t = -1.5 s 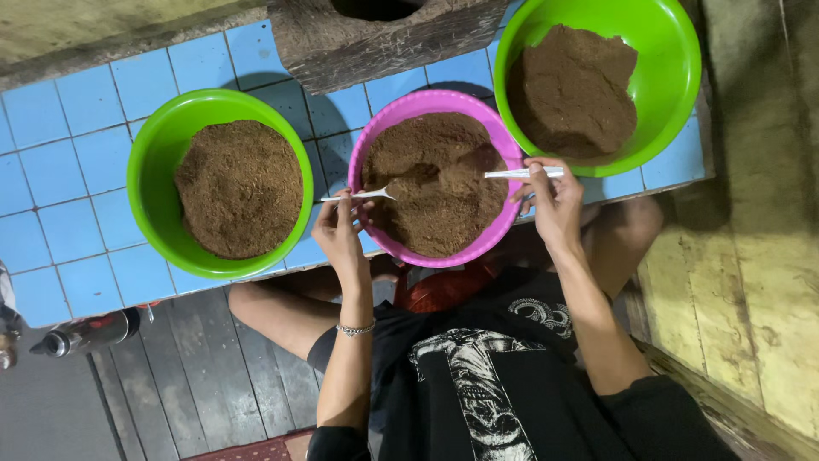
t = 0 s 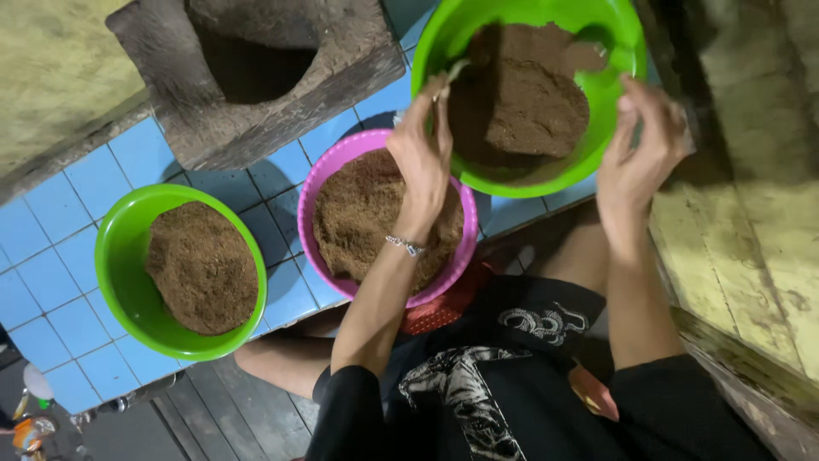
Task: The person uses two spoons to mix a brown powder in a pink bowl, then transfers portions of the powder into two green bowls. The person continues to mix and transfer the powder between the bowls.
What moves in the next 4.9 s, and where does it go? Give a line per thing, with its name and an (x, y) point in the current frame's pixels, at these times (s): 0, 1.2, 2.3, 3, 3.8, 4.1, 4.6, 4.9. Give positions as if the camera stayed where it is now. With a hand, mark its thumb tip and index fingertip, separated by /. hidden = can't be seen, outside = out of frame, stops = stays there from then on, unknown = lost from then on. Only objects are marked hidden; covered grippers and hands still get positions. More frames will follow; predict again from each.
white plastic spoon: (448, 77) (340, 278) (316, 281) (334, 252) (427, 157) (380, 188) (303, 259) (325, 270)
metal spoon: (612, 67) (438, 233) (456, 223) (507, 195) (578, 160) (533, 189) (460, 219) (433, 226)
left hand: (438, 96)/(438, 81) (330, 282)/(338, 278) (302, 289)/(305, 280) (308, 265)/(313, 255) (404, 172)/(409, 160) (357, 205)/(358, 194) (282, 272)/(286, 264) (313, 276)/(319, 268)
right hand: (631, 99)/(627, 78) (451, 223)/(445, 222) (480, 209)/(476, 203) (559, 182)/(549, 175) (606, 184)/(600, 163) (579, 207)/(564, 191) (495, 218)/(484, 211) (450, 223)/(442, 219)

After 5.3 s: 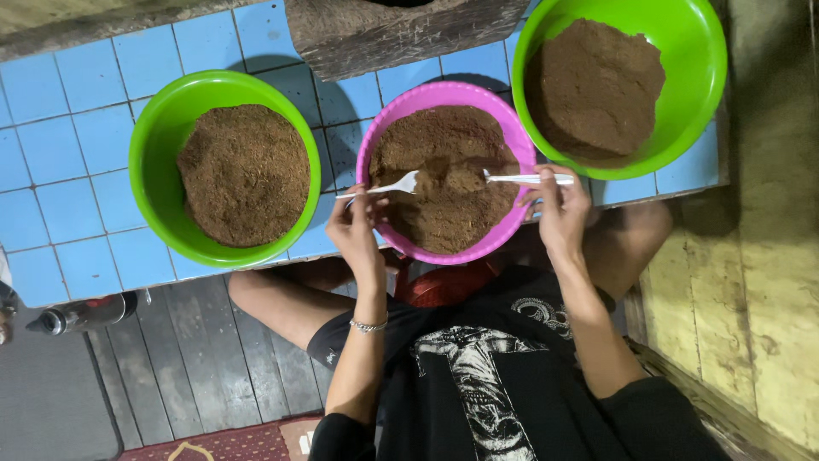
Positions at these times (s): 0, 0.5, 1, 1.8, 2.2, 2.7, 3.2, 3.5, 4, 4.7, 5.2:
white plastic spoon: (385, 188) (382, 195) (404, 173) (572, 79) (556, 117) (570, 103) (584, 102) (561, 119) (578, 117) (565, 118) (555, 103)
metal spoon: (518, 178) (519, 182) (557, 170) (635, 136) (647, 113) (629, 113) (657, 113) (644, 111) (682, 123) (644, 141) (634, 125)
left hand: (364, 192)/(365, 185) (355, 199)/(357, 194) (376, 177)/(378, 174) (553, 96)/(565, 83) (548, 131)/(556, 122) (551, 121)/(562, 114) (574, 118)/(582, 110) (547, 134)/(550, 134) (565, 124)/(579, 114) (544, 132)/(556, 128) (533, 120)/(552, 114)
right hand: (548, 174)/(539, 167) (552, 174)/(542, 170) (594, 163)/(583, 159) (646, 153)/(642, 147) (661, 140)/(652, 123) (643, 145)/(636, 138) (675, 136)/(664, 125) (652, 136)/(648, 128) (696, 141)/(684, 135) (638, 163)/(636, 148) (629, 150)/(623, 145)

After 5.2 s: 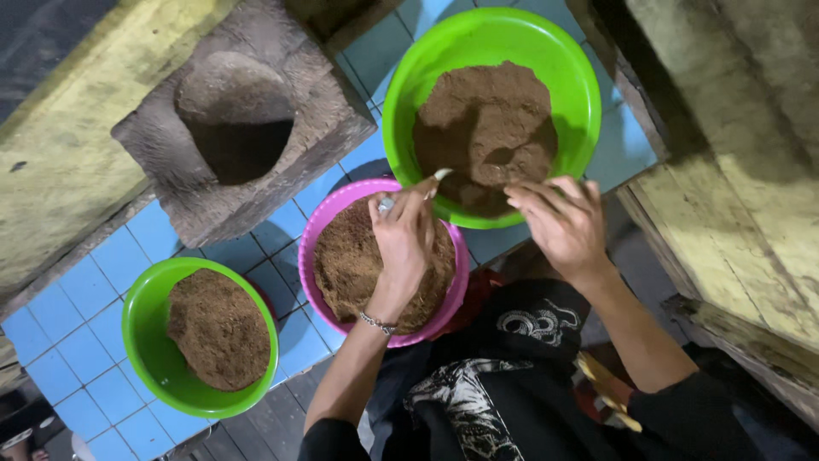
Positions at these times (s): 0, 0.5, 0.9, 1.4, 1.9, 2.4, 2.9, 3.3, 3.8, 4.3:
white plastic spoon: (435, 179) (416, 165) (418, 155) (429, 158) (435, 153) (428, 157) (433, 144) (452, 80) (429, 160) (425, 131)
metal spoon: (512, 175) (548, 166) (566, 162) (563, 113) (551, 71) (536, 153) (517, 158) (542, 72) (568, 154) (519, 129)
left hand: (423, 200)/(435, 191) (402, 179)/(413, 175) (409, 165)/(417, 165) (423, 165)/(432, 155) (424, 161)/(431, 150) (419, 167)/(428, 162) (427, 153)/(432, 146) (432, 90)/(449, 76) (426, 157)/(428, 161) (412, 142)/(418, 134)
right hand: (518, 199)/(510, 197) (560, 178)/(556, 178) (561, 162)/(564, 164) (578, 124)/(572, 123) (573, 90)/(559, 74) (563, 165)/(554, 161) (539, 180)/(529, 179) (563, 97)/(559, 76) (580, 143)/(578, 148) (542, 146)/(535, 135)

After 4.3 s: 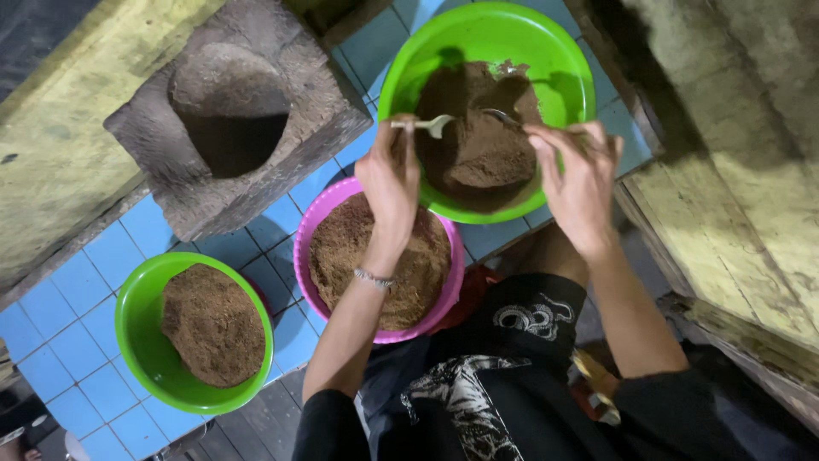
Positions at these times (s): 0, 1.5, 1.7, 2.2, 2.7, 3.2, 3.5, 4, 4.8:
white plastic spoon: (422, 124) (446, 143) (431, 100) (433, 85) (428, 90) (442, 124) (449, 149) (456, 150) (455, 161)
metal spoon: (516, 123) (513, 144) (516, 105) (496, 146) (495, 112) (489, 100) (517, 132) (515, 146) (530, 162)
left hand: (409, 136)/(415, 127) (435, 140)/(443, 138) (416, 106)/(423, 98) (422, 91)/(432, 78) (417, 108)/(418, 93) (433, 140)/(444, 135) (439, 165)/(448, 159) (444, 168)/(456, 161) (438, 176)/(450, 168)
right hand: (539, 140)/(532, 129) (524, 136)/(513, 137) (535, 118)/(528, 112) (507, 163)/(503, 153) (510, 127)/(504, 118) (511, 112)/(504, 114) (540, 152)/(530, 149) (537, 168)/(525, 160) (549, 186)/(538, 184)

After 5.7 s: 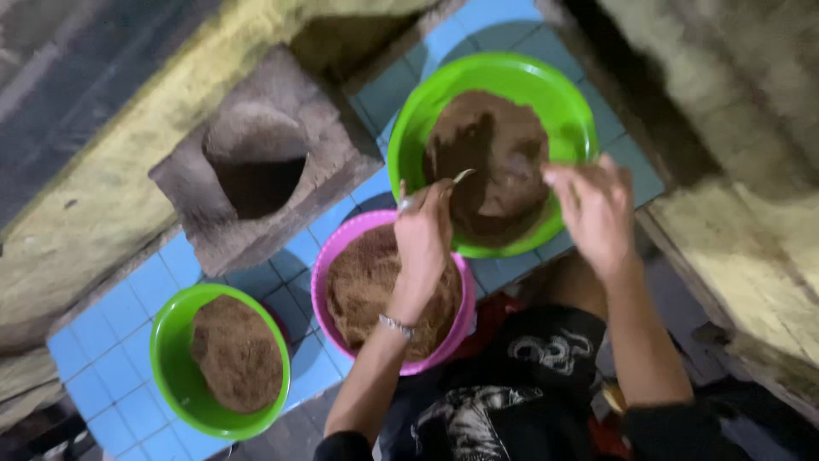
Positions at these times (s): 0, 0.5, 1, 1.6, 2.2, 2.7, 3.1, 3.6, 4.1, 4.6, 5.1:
white plastic spoon: (456, 179) (445, 166) (456, 198) (462, 204) (459, 205) (453, 195) (498, 244) (484, 218) (490, 156) (479, 165) (495, 207)
metal spoon: (534, 170) (504, 185) (529, 184) (533, 199) (554, 173) (554, 168) (600, 219) (549, 220) (541, 180) (535, 179) (597, 211)
green plastic bowl: (493, 155) (493, 155) (493, 155) (493, 155) (493, 155) (489, 155) (535, 196) stops
left hand: (447, 192)/(453, 184) (435, 183)/(442, 175) (445, 219)/(451, 213) (455, 220)/(461, 213) (450, 221)/(459, 216) (430, 206)/(441, 198) (480, 253)/(489, 247) (474, 232)/(481, 230) (480, 185)/(486, 177) (462, 191)/(474, 179) (481, 221)/(489, 214)
right hand: (554, 175)/(550, 174) (514, 205)/(505, 197) (545, 203)/(539, 196) (555, 218)/(543, 215) (573, 188)/(563, 186) (587, 176)/(573, 168) (633, 230)/(622, 227) (557, 239)/(551, 232) (558, 196)/(547, 190) (558, 195)/(548, 190) (613, 212)/(609, 211)

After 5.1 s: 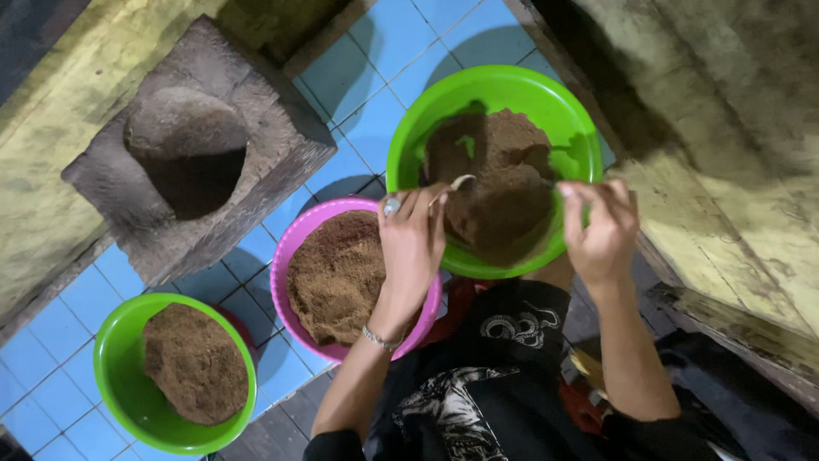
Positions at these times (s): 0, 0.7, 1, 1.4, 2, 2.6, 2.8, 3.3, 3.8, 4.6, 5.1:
white plastic spoon: (453, 187) (455, 215) (448, 224) (442, 222) (447, 225) (444, 223) (445, 219) (446, 211) (451, 196) (455, 193) (455, 220)
metal spoon: (553, 184) (532, 217) (510, 231) (526, 217) (514, 223) (511, 217) (512, 208) (512, 192) (512, 182) (520, 179) (521, 224)
left hand: (439, 203)/(447, 195) (446, 228)/(452, 222) (437, 241)/(443, 233) (437, 233)/(439, 234) (439, 230)/(442, 224) (438, 228)/(440, 225) (442, 227)/(441, 226) (441, 222)/(441, 218) (441, 214)/(447, 205) (447, 211)/(453, 200) (449, 234)/(456, 224)
right hand: (568, 184)/(565, 183) (550, 225)/(542, 215) (528, 250)/(524, 239) (544, 229)/(538, 222) (523, 213)/(521, 209) (525, 212)/(520, 206) (521, 210)/(523, 207) (524, 200)/(520, 196) (520, 190)/(516, 190) (524, 195)/(521, 190) (530, 235)/(525, 225)

